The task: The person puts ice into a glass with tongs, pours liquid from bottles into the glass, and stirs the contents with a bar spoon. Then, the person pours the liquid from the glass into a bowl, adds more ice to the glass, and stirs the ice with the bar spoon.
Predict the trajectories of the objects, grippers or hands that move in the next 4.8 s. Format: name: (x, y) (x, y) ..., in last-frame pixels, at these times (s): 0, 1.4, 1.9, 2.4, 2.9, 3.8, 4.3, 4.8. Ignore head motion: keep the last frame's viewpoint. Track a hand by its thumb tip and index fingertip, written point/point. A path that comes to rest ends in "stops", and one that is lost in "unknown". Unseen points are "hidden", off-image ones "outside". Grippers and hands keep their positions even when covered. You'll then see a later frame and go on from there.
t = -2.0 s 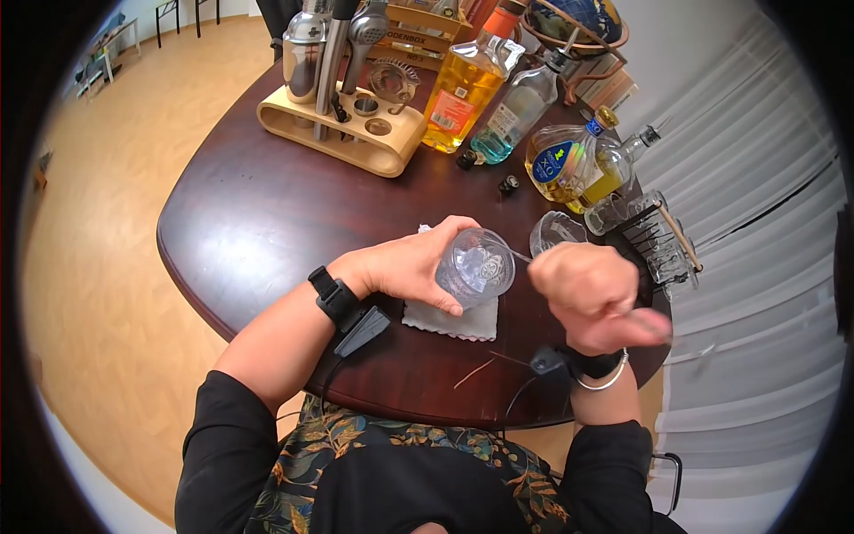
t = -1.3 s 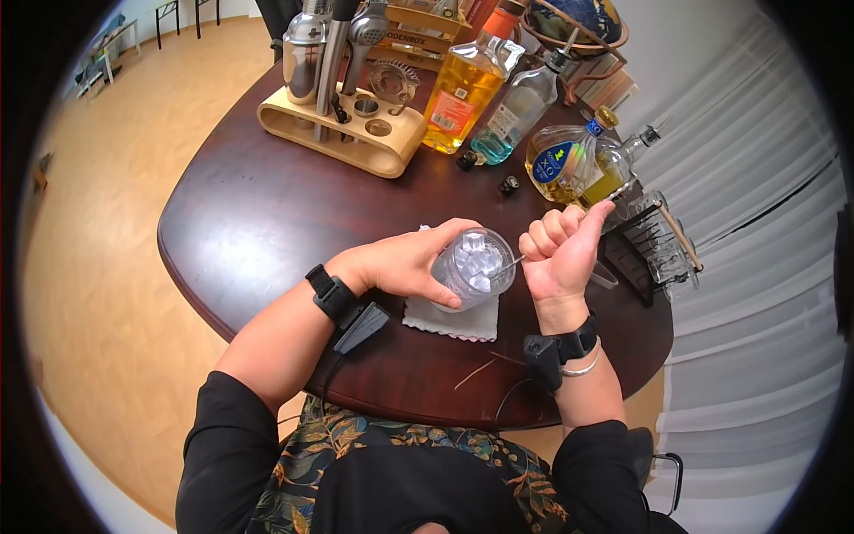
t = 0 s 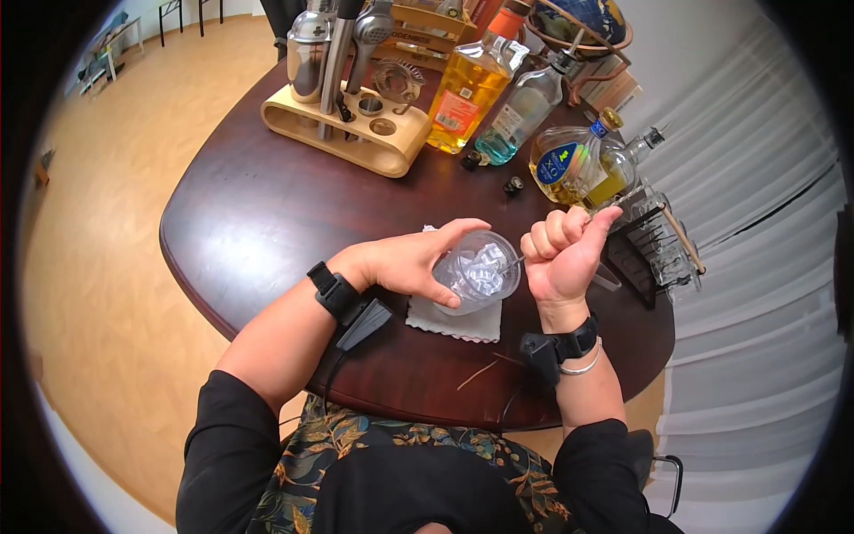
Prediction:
long twisted metal bar spoon: (550, 243) (553, 240) (591, 242) (538, 269) (557, 229) (541, 269) (548, 239) (554, 266)
right hand: (621, 209)/(575, 243) (618, 209)/(572, 240) (667, 216)/(615, 246) (577, 287)/(543, 278) (620, 193)/(574, 234) (582, 286)/(544, 282) (601, 210)/(552, 249) (593, 280)/(547, 277)

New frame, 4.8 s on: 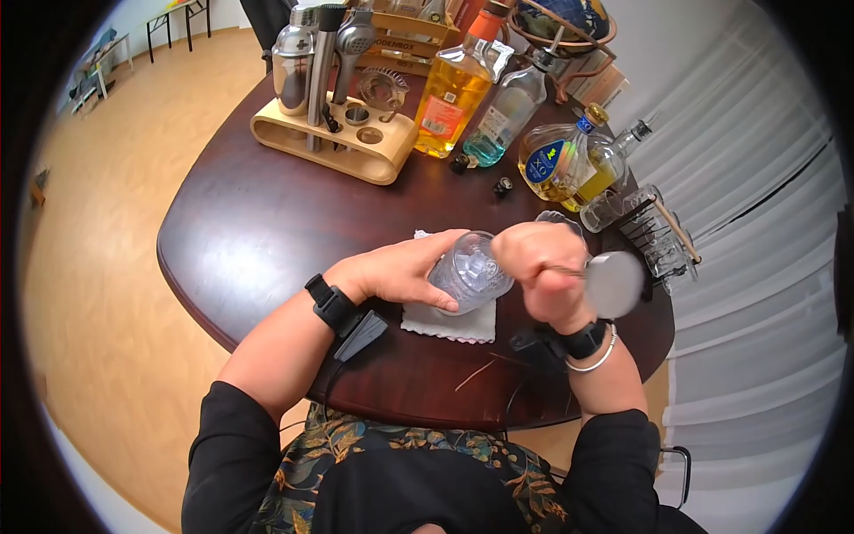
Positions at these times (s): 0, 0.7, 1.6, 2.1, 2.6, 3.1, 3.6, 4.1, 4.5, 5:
clear textured drinking glass: (471, 271) (474, 272) (472, 273) (472, 272) (496, 252) (497, 257) (496, 254) (495, 254) (485, 262) (494, 236)
long twisted metal bar spoon: (538, 264) (593, 192) (417, 134) (409, 143) stops
single clear ice cube: hidden hidden hidden hidden (525, 222) (425, 185) stops
bunch of ice cubes: (476, 270) (477, 273) (473, 271) (469, 270) (494, 256) (498, 256) (488, 268) (489, 262) (487, 260) (490, 237)
left hand: (454, 311)/(481, 241) (452, 314)/(484, 238) (446, 313)/(481, 252) (446, 313)/(458, 249) (447, 304)/(463, 241) (426, 233)/(431, 195) (438, 236)/(447, 217) (438, 247)/(447, 240) (437, 239)/(446, 232) (432, 239)/(442, 232)
right hand: (575, 276)/(534, 275) (666, 164)/(615, 197) (430, 136)/(424, 137) (467, 327)/(493, 235) (508, 259)/(503, 225) (476, 284)/(515, 227) (500, 261)/(505, 224) (479, 274)/(513, 224) (466, 297)/(503, 228) (464, 262)/(516, 207)

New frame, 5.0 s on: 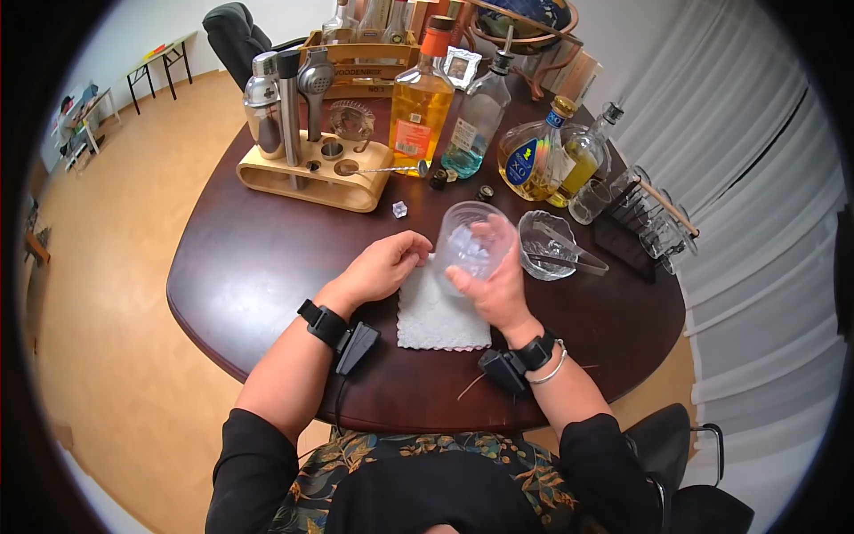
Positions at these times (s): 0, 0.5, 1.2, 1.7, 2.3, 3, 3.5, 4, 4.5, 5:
clear textured drinking glass: (472, 248) (460, 278) (458, 281) (477, 256) (473, 257) (481, 254) (474, 273) (470, 266) (447, 240) (474, 216)
bunch of ice cubes: (468, 250) (461, 276) (459, 279) (473, 258) (469, 255) (479, 255) (472, 269) (465, 267) (445, 241) (474, 217)
left hand: (417, 259)/(426, 250) (420, 261)/(427, 253) (420, 262)/(428, 253) (420, 266)/(427, 254) (421, 266)/(430, 257) (423, 272)/(429, 260) (443, 321)/(456, 251) (466, 301)/(456, 232) (465, 281)/(440, 221) (480, 253)/(465, 191)
right hand: (446, 277)/(491, 216) (440, 312)/(476, 244) (436, 316)/(474, 245) (448, 292)/(485, 235) (448, 282)/(493, 230) (453, 279)/(497, 229) (453, 296)/(491, 244) (460, 303)/(481, 244) (497, 300)/(492, 268) (507, 306)/(504, 284)

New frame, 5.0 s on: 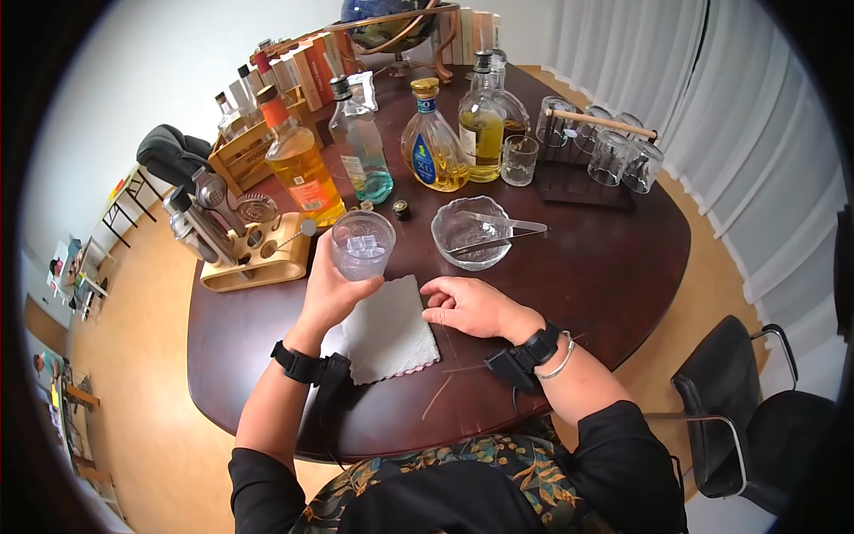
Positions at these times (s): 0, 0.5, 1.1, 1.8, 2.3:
clear textured drinking glass: (362, 247) (395, 224) (425, 213) (439, 207) (441, 206)
bunch of ice cubes: (362, 248) (392, 232) (420, 217) (438, 215) (477, 231)
left hand: (379, 279)/(347, 228) (394, 256)/(372, 196) (410, 233)/(418, 184) (413, 221)/(440, 178) (415, 211)/(446, 175)
right hand: (425, 318)/(427, 293) (459, 316)/(458, 295) (452, 326)/(449, 305) stops

